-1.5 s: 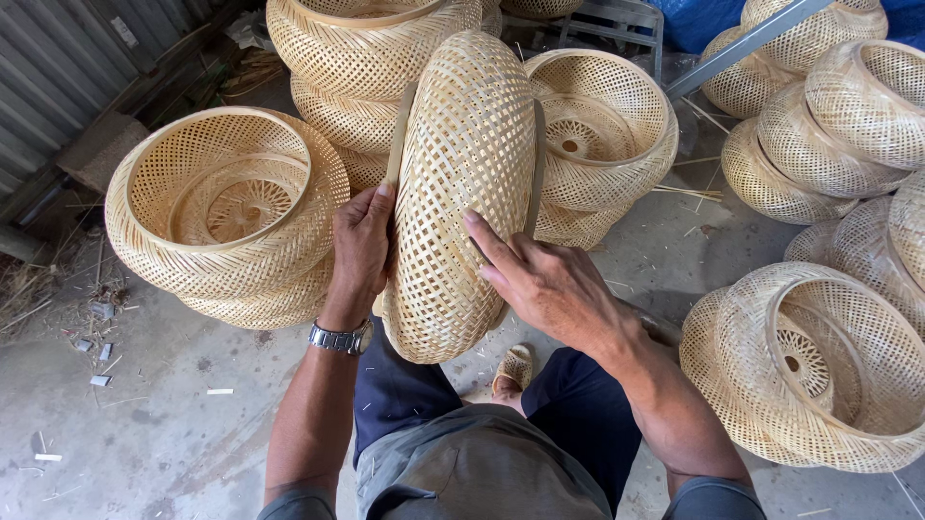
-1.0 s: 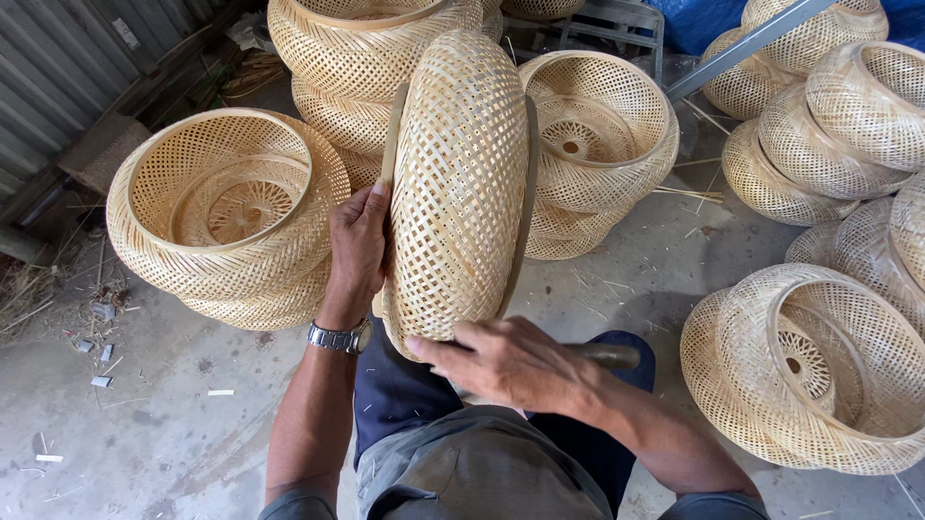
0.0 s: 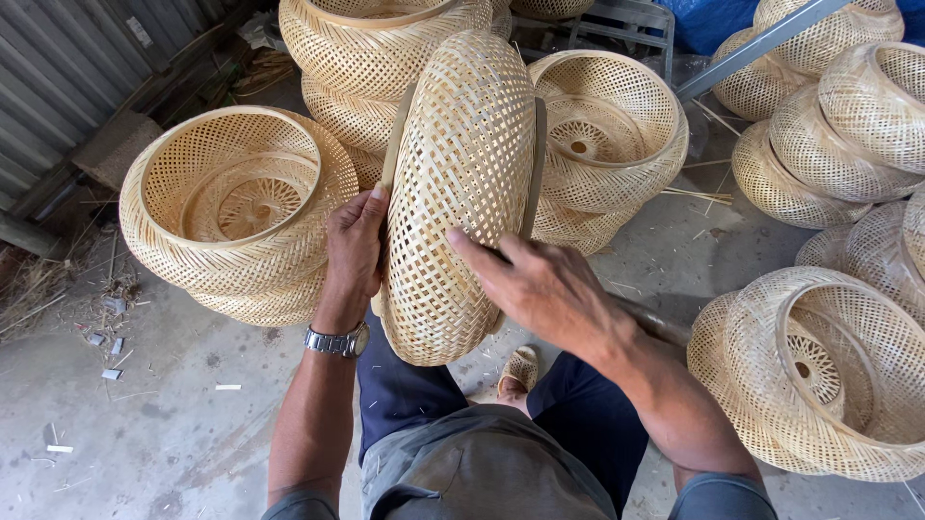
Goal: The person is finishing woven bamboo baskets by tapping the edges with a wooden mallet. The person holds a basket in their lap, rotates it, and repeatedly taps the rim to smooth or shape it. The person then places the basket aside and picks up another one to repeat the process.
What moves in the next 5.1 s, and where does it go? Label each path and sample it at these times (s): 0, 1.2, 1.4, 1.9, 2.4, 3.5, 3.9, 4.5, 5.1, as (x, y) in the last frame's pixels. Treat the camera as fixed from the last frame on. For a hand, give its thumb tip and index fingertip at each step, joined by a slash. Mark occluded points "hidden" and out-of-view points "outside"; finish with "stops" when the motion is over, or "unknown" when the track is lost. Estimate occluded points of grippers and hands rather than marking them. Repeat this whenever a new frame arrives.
round woven bamboo basket: (458, 195) (448, 188) (449, 187) (448, 184) (451, 184) (434, 191) (421, 191) (430, 202) (425, 209)
knife with wooden handle: (582, 292) (545, 312) (553, 332) (542, 335) (565, 313) (557, 318) (558, 306) (507, 298) (520, 325)
left hand: (378, 191)/(400, 189) (375, 186)/(390, 185) (376, 187)/(389, 184) (375, 183)/(389, 180) (381, 177)/(398, 175) (354, 182)/(373, 185) (333, 192)/(354, 184) (332, 194)/(352, 195) (328, 203)/(349, 197)
right hand: (481, 277)/(452, 238) (476, 292)/(463, 226) (468, 324)/(449, 257) (459, 325)/(444, 262) (466, 308)/(440, 250) (517, 302)/(503, 270) (527, 282)/(523, 242) (439, 310)/(420, 276) (481, 287)/(486, 280)

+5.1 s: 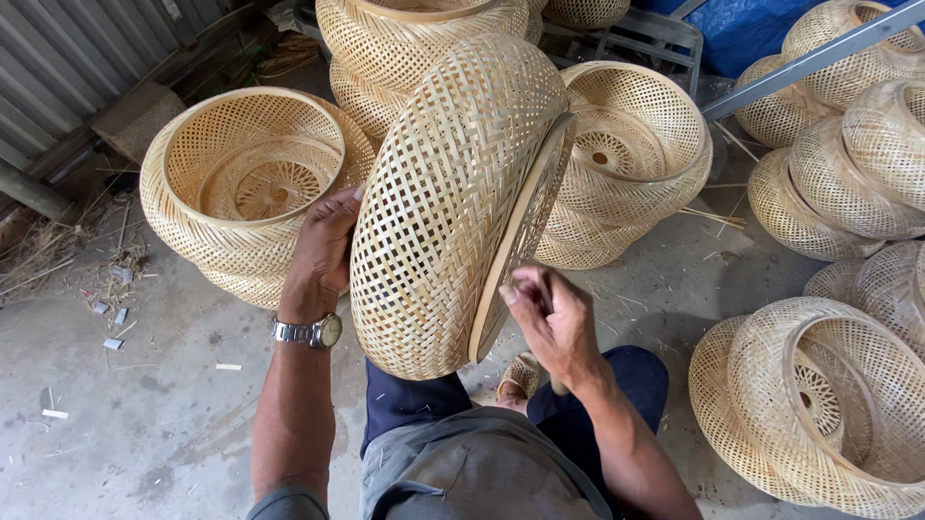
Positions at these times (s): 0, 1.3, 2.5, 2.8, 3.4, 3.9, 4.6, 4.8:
round woven bamboo basket: (455, 205) (473, 232) (451, 203) (456, 204) (472, 224) (490, 243) stops
knife with wooden handle: (545, 329) (621, 208) (552, 327) (551, 325) (587, 321) (665, 232) (676, 228) (676, 228)
left hand: (359, 191)/(381, 188) (379, 232)/(401, 228) (369, 194)/(388, 190) (376, 189)/(393, 185) (399, 190)/(419, 186) (421, 225)/(441, 217) (422, 231)/(444, 224) (424, 232)/(445, 227)
right hand: (509, 288)/(513, 282) (571, 176)/(563, 142) (514, 295)/(515, 292) (512, 292)/(517, 288) (576, 261)/(547, 278) (546, 233)/(525, 160) (529, 235)/(504, 176) (527, 236)/(498, 172)

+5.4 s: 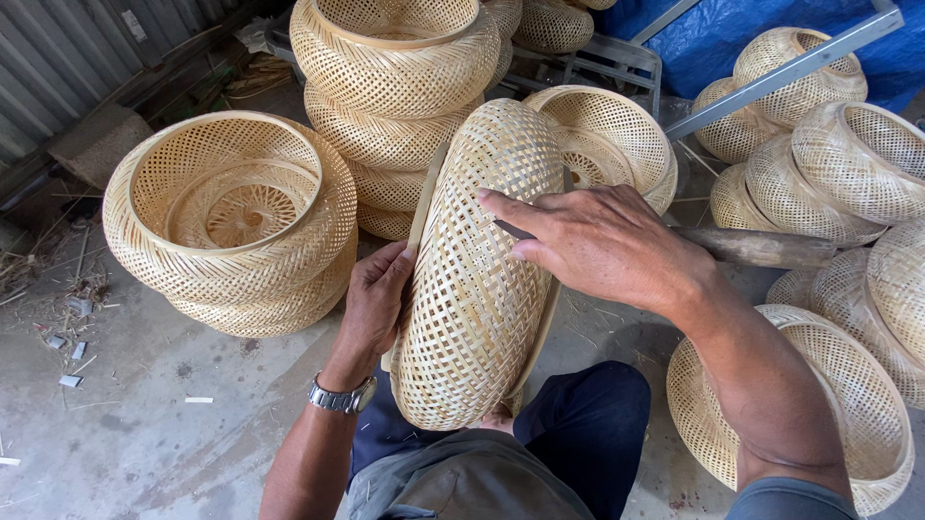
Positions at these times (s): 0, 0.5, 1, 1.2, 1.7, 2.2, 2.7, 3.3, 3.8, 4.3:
round woven bamboo basket: (477, 264) (476, 266) (476, 266) (475, 266) (469, 259) (457, 224) (457, 244) (480, 279) (528, 258) (524, 235)
knife with wooden handle: (662, 241) (663, 243) (639, 252) (628, 248) (628, 247) (550, 345) (549, 331) (562, 337) (594, 379) (568, 420)
left hand: (409, 251)/(430, 244) (409, 253)/(429, 243) (407, 252)/(428, 244) (406, 252)/(428, 244) (396, 245)/(415, 237) (386, 205)/(404, 200) (390, 196)/(407, 194) (393, 268)/(428, 272) (449, 275)/(467, 284) (441, 250)/(457, 264)
right hand: (515, 260)/(478, 193) (516, 262)/(479, 200) (508, 253)/(482, 224) (511, 229)/(487, 189) (593, 213)/(589, 182) (524, 308)/(522, 303) (523, 291)/(525, 289) (543, 287)/(539, 281) (585, 324)/(582, 316) (585, 363)/(563, 361)

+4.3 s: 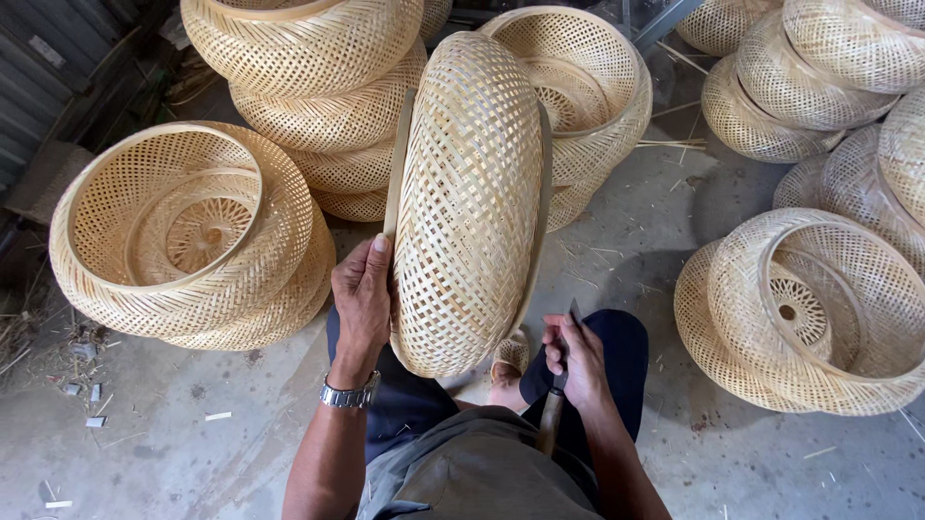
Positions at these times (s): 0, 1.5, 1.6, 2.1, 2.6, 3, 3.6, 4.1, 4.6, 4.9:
round woven bamboo basket: (467, 204) (445, 219) (444, 218) (435, 212) (436, 206) (419, 196) (416, 197) (415, 201) (417, 204) (419, 208)
knife with wooden handle: (559, 378) (603, 246) (591, 250) (591, 282) (551, 272) (562, 295) (559, 288) (620, 191) (596, 220) (606, 207)
left hand: (380, 241)/(403, 249) (371, 234)/(390, 229) (369, 233)/(390, 231) (358, 228)/(381, 233) (394, 228)/(411, 228) (413, 222)/(429, 217) (420, 229)/(429, 213) (403, 240)/(418, 230) (419, 250)/(432, 238) (423, 251)/(437, 239)
right hand: (567, 319)/(547, 320) (488, 271)/(446, 233) (485, 272)/(445, 235) (493, 302)/(448, 237) (477, 258)/(458, 195) (484, 253)/(479, 186) (481, 243)/(468, 192) (603, 100)/(607, 49) (474, 256)/(429, 202) (481, 246)/(438, 203)

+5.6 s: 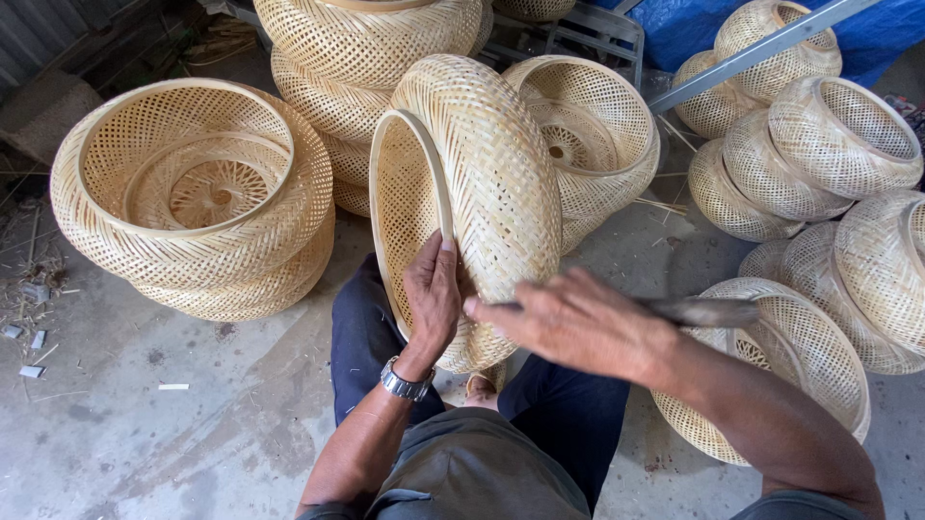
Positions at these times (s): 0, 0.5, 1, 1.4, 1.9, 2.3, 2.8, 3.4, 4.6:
round woven bamboo basket: (465, 211) (460, 210) (459, 213) (452, 209) (447, 223) (459, 255) (480, 260) (493, 224) (503, 254)
knife with wooden handle: (624, 309) (631, 287) (557, 318) (536, 327) (536, 305) (544, 287) (562, 277) (561, 341) (649, 187)
left hand: (449, 243)/(464, 246) (424, 233)/(435, 224) (394, 219)/(405, 205) (383, 200)/(393, 192) (381, 177)/(397, 179) (369, 197)/(411, 209) (402, 276)/(426, 270) (433, 240)/(447, 231) (456, 296)/(468, 284)
right hand: (516, 308)/(470, 294) (613, 210)/(609, 233) (547, 261)/(532, 268) (524, 276)/(513, 275) (513, 264)/(511, 253) (523, 239)/(520, 233) (548, 219)/(548, 219) (560, 279)/(558, 300) (572, 170)/(568, 132)

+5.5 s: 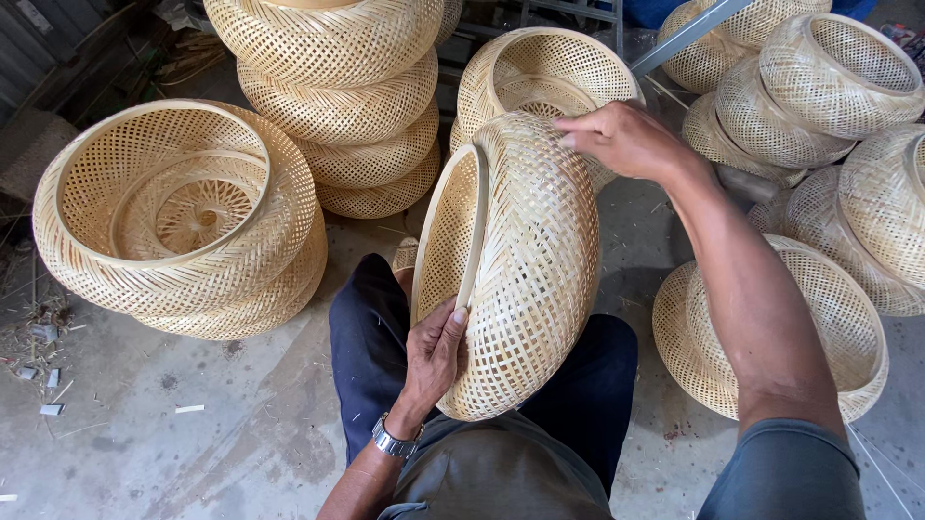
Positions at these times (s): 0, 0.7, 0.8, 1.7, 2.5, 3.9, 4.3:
round woven bamboo basket: (506, 266) (501, 269) (500, 269) (495, 261) (475, 214) (473, 217) (467, 202)
knife with wooden handle: (672, 162) (666, 127) (664, 122) (647, 213) (558, 334) (586, 321) (603, 276)
left hand: (461, 314)/(472, 296) (468, 319)/(479, 300) (468, 320)/(479, 301) (428, 302)/(439, 282) (395, 245)/(411, 230) (395, 205)/(413, 202) (383, 198)/(400, 184)
right hand: (570, 145)/(555, 131) (536, 161)/(529, 129) (533, 162)/(524, 131) (625, 144)/(622, 129) (540, 293)/(530, 291) (548, 274)/(540, 273) (512, 270)/(513, 204)

